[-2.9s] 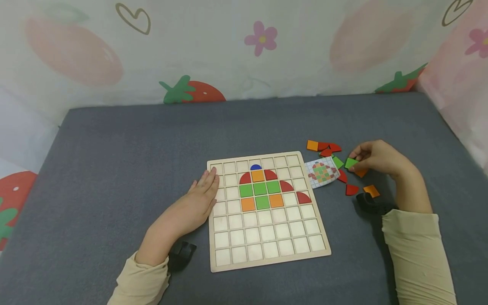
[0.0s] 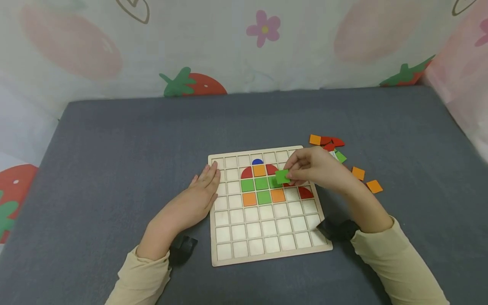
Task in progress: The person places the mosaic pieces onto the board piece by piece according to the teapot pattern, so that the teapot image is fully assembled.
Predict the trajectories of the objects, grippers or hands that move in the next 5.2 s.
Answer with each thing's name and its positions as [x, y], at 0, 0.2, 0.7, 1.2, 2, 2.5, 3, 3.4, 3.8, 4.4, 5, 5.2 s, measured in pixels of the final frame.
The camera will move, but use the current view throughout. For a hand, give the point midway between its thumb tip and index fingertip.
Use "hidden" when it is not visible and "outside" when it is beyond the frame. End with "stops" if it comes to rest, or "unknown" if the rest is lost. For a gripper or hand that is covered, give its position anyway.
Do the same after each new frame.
green square tile: hidden [273, 189] [258, 210] [256, 213] [253, 213] stops

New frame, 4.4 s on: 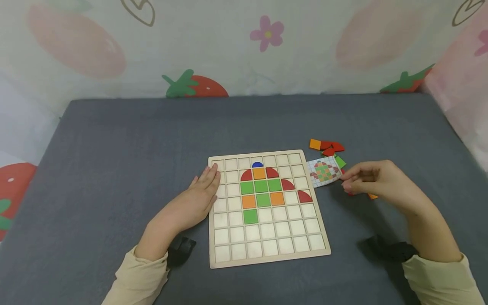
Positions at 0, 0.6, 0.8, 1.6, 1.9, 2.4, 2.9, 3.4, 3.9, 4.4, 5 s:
right hand: [333, 181] [351, 174] [351, 173] [349, 178] [349, 178] [349, 178] [349, 178] [349, 177] [348, 176] [347, 174] [349, 172]

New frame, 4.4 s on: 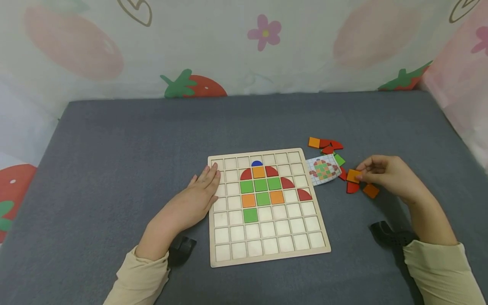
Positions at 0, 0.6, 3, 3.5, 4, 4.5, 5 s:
orange square tile: [354, 176] [355, 173] [281, 204] [266, 211] stops
right hand: [347, 172] [348, 170] [278, 199] [265, 204] stops

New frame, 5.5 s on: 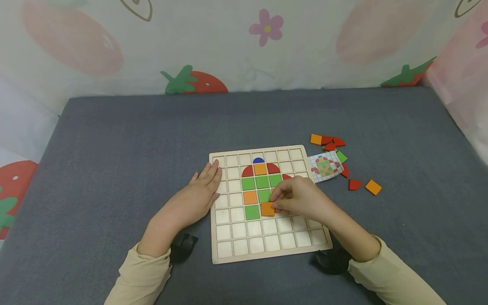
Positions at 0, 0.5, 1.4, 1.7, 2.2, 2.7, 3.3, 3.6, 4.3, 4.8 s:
green square tile: [342, 158] [342, 158] [342, 158] [342, 158] [342, 158] [342, 158] [341, 156] [341, 155] [346, 158] [351, 152]
right hand: [267, 202] [267, 202] [320, 193] [328, 189] [340, 175] [337, 163] [333, 158] [332, 159] [339, 158] [343, 151]

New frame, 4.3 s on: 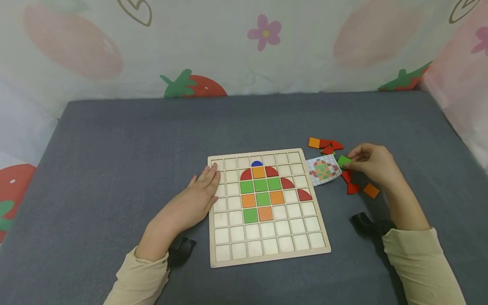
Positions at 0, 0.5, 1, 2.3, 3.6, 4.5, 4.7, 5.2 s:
green square tile: [344, 162] [349, 156] [346, 150] [288, 203] [279, 212] stops
right hand: [337, 162] [341, 154] [340, 149] [285, 197] [278, 206] [282, 203] [290, 200] [325, 196]

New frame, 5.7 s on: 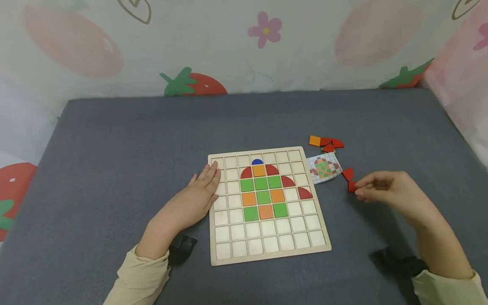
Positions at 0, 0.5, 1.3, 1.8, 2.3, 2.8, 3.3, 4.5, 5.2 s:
red quarter-circle tile: [352, 186] [352, 186] [353, 188] [349, 191] [346, 193] [336, 204] [313, 208] [307, 206] [307, 206]
right hand: [346, 187] [348, 181] [344, 186] [342, 188] [339, 189] [327, 200] [307, 202] [311, 198] [360, 182]

